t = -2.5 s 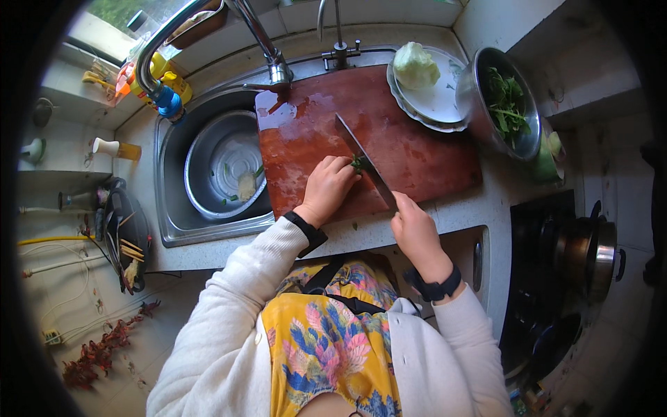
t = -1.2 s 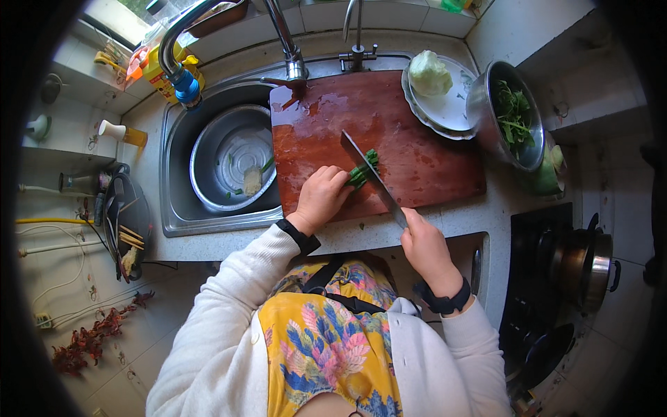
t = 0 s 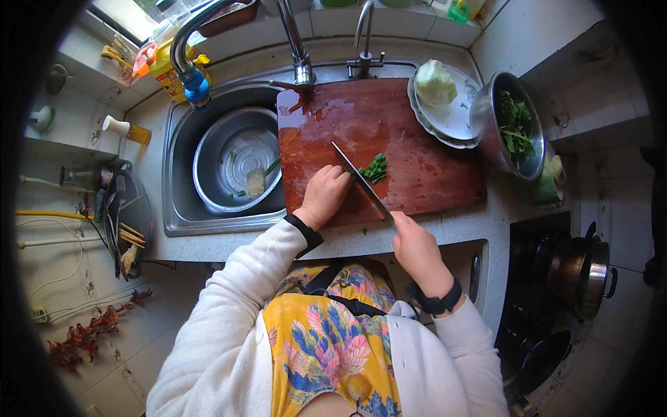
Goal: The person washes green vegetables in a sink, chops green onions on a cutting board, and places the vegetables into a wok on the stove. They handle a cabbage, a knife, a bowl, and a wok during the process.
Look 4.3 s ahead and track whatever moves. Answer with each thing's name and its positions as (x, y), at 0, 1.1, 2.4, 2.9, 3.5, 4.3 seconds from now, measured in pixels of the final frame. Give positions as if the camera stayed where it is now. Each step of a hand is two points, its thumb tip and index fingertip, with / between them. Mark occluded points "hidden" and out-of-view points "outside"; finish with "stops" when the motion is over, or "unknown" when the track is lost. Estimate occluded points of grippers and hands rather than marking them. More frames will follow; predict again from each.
cleaver with wooden handle: (365, 185) (362, 184) (446, 179) (438, 182) stops
pale peeled cabbage: (435, 83) (435, 83) (430, 85) (424, 76) (240, 171) (305, 116)
steel mixing bowl: (510, 126) (510, 126) (510, 126) (510, 126) (509, 127) (491, 154)
bunch of leafy greens: (516, 128) (516, 128) (516, 128) (516, 128) (514, 129) (495, 146)
left hand: (345, 184)/(344, 183) (341, 187)/(344, 184) (436, 89)/(402, 76) (428, 78)/(414, 76) (218, 183)/(229, 169) (290, 113)/(299, 109)
right hand: (400, 232)/(392, 213) (390, 225)/(384, 211) (456, 208)/(461, 196) (493, 184)/(490, 176) (514, 169)/(499, 164) (501, 206)/(496, 199)

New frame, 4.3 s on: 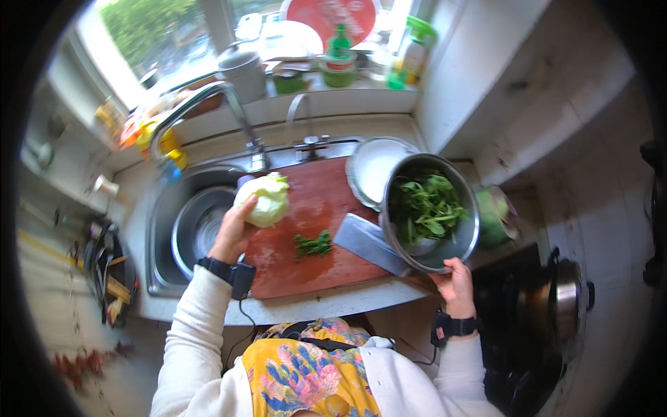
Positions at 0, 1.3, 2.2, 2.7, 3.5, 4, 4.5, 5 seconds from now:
pale peeled cabbage: (263, 200) (291, 185) (309, 175) stops
steel mixing bowl: (429, 214) (438, 181) (398, 162) (400, 163) (291, 267) (274, 290) (268, 290) (192, 253)
bunch of leafy greens: (429, 207) (439, 179) (396, 160) (397, 161) (286, 263) (272, 290) (271, 293) (224, 259)
left hand: (252, 196)/(261, 191) (280, 177)/(285, 177) (303, 172)/(307, 174) (290, 190)/(276, 178) (285, 277)/(286, 225) (275, 283)/(274, 254) (263, 295)/(285, 263) (234, 263)/(233, 237)
right hand: (447, 258)/(442, 253) (452, 225)/(446, 226) (423, 192)/(418, 194) (440, 179)/(443, 181) (348, 272)/(341, 253) (322, 274)/(313, 264) (311, 309)/(309, 289) (245, 263)/(235, 221)

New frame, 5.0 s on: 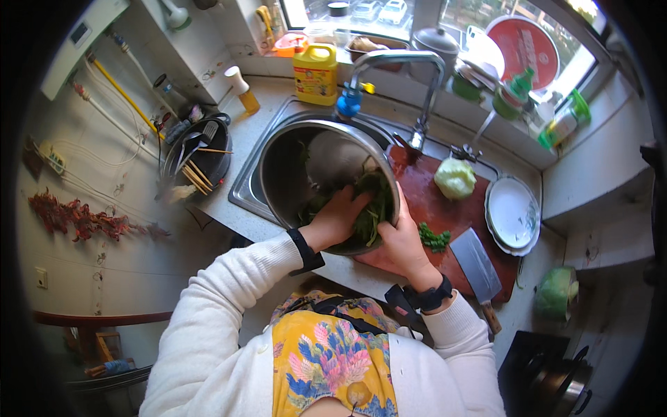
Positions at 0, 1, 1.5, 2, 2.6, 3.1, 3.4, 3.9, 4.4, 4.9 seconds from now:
steel mixing bowl: (328, 186) (251, 112) (318, 207) (382, 252) (384, 247) stops
bunch of leafy greens: (365, 208) (332, 216) (317, 219) (371, 254) (376, 256) (376, 256) (374, 256) (371, 261) (375, 260) (378, 257)
left hand: (356, 217)/(371, 193) (291, 135)/(295, 110) (308, 209)/(324, 189) (383, 234)/(384, 208) (371, 239)/(383, 228) (374, 238)/(388, 228) (380, 250)/(398, 218) (393, 243)/(397, 227) (394, 237)/(398, 222) (385, 246)/(391, 234)
right hand: (381, 223)/(392, 181) (286, 136)/(286, 99) (356, 231)/(351, 220) (415, 290)/(413, 282) (413, 241)/(414, 235) (410, 239)/(414, 221) (402, 246)/(399, 217) (400, 230)/(393, 199) (405, 223)/(403, 205) (388, 245)/(371, 209)

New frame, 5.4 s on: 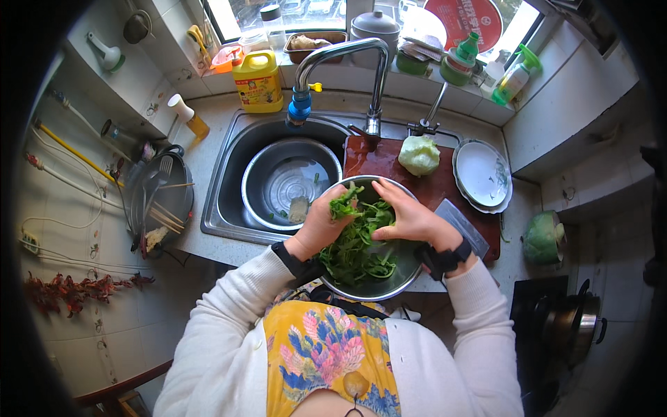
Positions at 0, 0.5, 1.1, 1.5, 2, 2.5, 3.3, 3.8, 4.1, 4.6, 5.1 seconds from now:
bunch of leafy greens: (356, 238) (359, 230) (358, 245) (363, 246) (360, 244) (362, 248) (352, 233) (367, 240) (367, 240) (369, 223) (361, 219)
left hand: (354, 212)/(352, 200) (367, 191)/(371, 195) (377, 204)/(370, 211) (354, 270)/(342, 224) (342, 272)/(339, 248) (339, 258)/(345, 242) (365, 243)/(370, 220) (356, 240)/(359, 228) (345, 245)/(352, 241) (380, 224)/(370, 171) (364, 200)/(370, 186)
right hand: (371, 236)/(371, 183) (351, 229)/(351, 207) (365, 241)/(362, 234) (383, 251)/(380, 242) (378, 279)/(359, 244) (372, 256)/(362, 232) (365, 219)/(354, 189) (369, 230)/(363, 221) (380, 238)/(372, 231) (367, 189)/(357, 186) (356, 243)/(350, 209)

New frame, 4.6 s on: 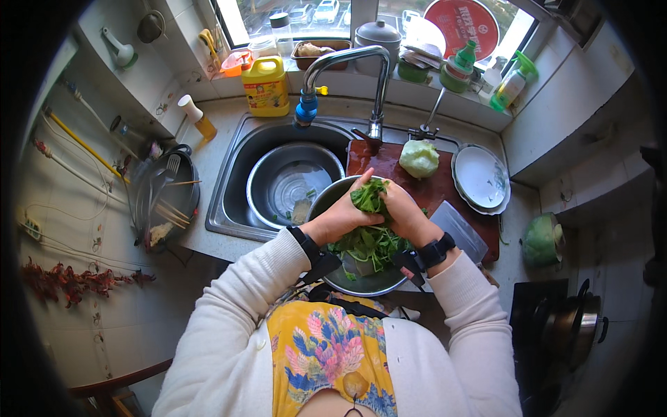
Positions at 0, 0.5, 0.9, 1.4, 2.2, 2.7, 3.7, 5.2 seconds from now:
bunch of leafy greens: (370, 221) (363, 216) (365, 216) (359, 230) (361, 226) (361, 220) (361, 231) (359, 237)
left hand: (381, 221)/(372, 171) (366, 198)/(372, 185) (371, 201)/(376, 192) (360, 225)/(367, 211) (359, 207)/(356, 192) (370, 207)/(370, 190) (362, 232)/(376, 211) (362, 211)/(369, 214)
right hand: (369, 187)/(359, 186) (358, 239)/(352, 207) (353, 238)/(346, 226) (374, 252)/(374, 242) (375, 213)/(370, 208) (365, 207)/(362, 187) (388, 225)/(386, 225) (390, 198)/(383, 200)

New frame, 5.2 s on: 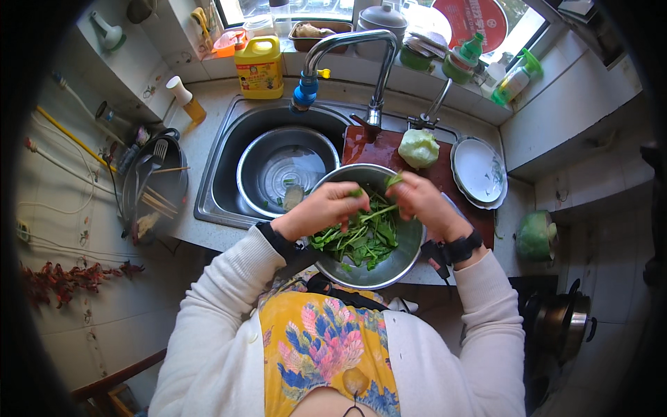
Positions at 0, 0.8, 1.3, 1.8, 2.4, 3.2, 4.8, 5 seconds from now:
steel mixing bowl: (365, 226) (365, 226) (365, 226) (350, 227) (336, 215) (222, 213) (229, 201) (222, 203)
bunch of leafy greens: (357, 229) (362, 236) (363, 233) (348, 230) (338, 222) (226, 225) (232, 215) (225, 220)
stack of white plates: (478, 172) (478, 172) (478, 172) (478, 172) (478, 172) (478, 172) (486, 204) (389, 204)
small green stem scrap: (497, 231) (497, 231) (497, 231) (497, 231) (476, 212) (434, 176) hidden hidden
left hand: (362, 204)/(369, 206) (357, 208)/(356, 207) (332, 223)/(339, 212) (299, 225)/(294, 207) (285, 228)/(287, 221) (200, 267)/(200, 259) (210, 256)/(215, 246) (204, 258)/(207, 249)
right hand: (391, 190)/(383, 192) (366, 211)/(366, 207) (403, 218)/(407, 213) (500, 243)/(502, 239) (509, 274)/(510, 277) (435, 189)/(432, 183) (513, 237)/(512, 226) (431, 226)/(427, 216)

